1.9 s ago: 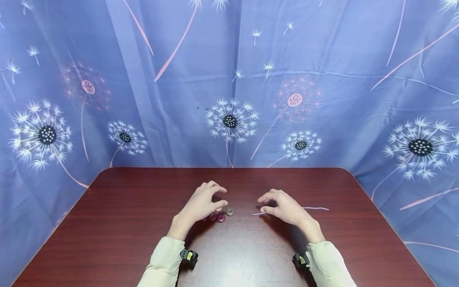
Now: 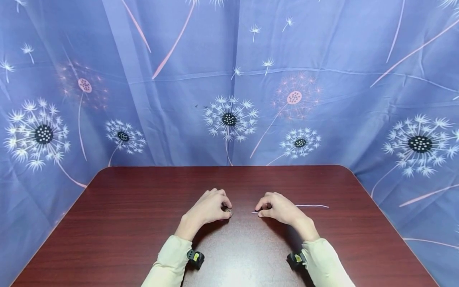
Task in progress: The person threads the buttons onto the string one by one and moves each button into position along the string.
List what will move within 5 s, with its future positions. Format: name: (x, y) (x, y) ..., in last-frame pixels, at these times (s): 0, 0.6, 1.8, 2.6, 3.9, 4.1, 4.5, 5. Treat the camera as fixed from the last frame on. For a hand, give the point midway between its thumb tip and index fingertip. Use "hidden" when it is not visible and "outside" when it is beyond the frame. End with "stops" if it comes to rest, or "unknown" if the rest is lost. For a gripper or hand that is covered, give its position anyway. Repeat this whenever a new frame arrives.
gray-brown button: (229, 210) (228, 211) (232, 201) (233, 196) (237, 195) stops
left hand: (233, 212) (232, 214) (235, 202) (236, 196) (241, 196) stops
right hand: (259, 214) (261, 214) (262, 205) (261, 198) (255, 195) (252, 196) stops

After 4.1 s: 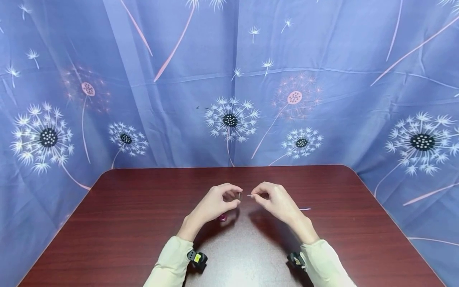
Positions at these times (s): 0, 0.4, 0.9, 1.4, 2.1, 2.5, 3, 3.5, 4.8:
thin lavender string: (302, 209) (299, 210) (298, 210) (297, 210) (296, 210) (296, 211) (295, 210) (257, 213) (255, 212)
right hand: (254, 196) (252, 197) (251, 197) (250, 198) (249, 198) (249, 198) stops

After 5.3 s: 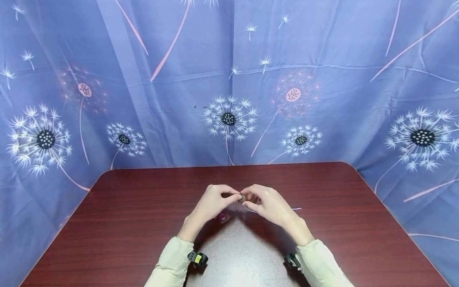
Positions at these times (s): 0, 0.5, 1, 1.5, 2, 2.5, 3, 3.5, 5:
gray-brown button: (242, 199) (244, 200) (249, 202) (254, 205) (260, 206) (265, 206) (271, 208) (275, 208) (278, 211)
thin lavender string: (253, 211) (239, 197) (242, 199) (246, 201) (250, 202) (256, 202) (259, 203) (261, 203) (263, 207)
left hand: (243, 196) (240, 197) (237, 197) (235, 196) (233, 195) (231, 194) (229, 192) (228, 191) (235, 195)
right hand: (244, 199) (246, 200) (252, 202) (257, 205) (263, 206) (268, 206) (273, 207) (279, 208) (270, 199)

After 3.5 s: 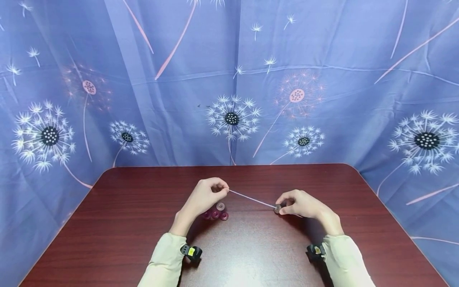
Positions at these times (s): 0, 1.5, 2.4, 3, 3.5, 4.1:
thin lavender string: (263, 203) (266, 208) (263, 208) (257, 210) stops
left hand: (230, 190) (237, 195) (240, 196) (243, 197) (244, 197) (246, 199)
right hand: (281, 209) (273, 200) (259, 199) (252, 199) (249, 199) (248, 201)

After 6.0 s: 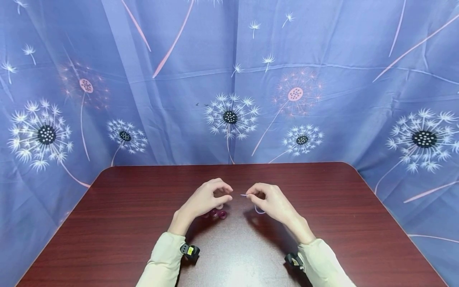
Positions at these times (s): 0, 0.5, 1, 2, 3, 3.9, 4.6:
left hand: (234, 195) (232, 196) (229, 198) (227, 203) (225, 207) (223, 207) (225, 203)

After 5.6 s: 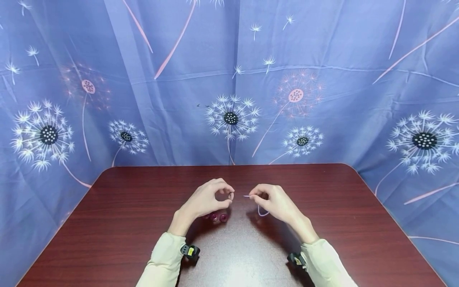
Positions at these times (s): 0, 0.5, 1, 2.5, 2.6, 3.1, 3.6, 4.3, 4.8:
light pink button: (231, 196) (235, 196) (239, 195) (242, 198) stops
left hand: (233, 198) (237, 196) (242, 196) (244, 199) stops

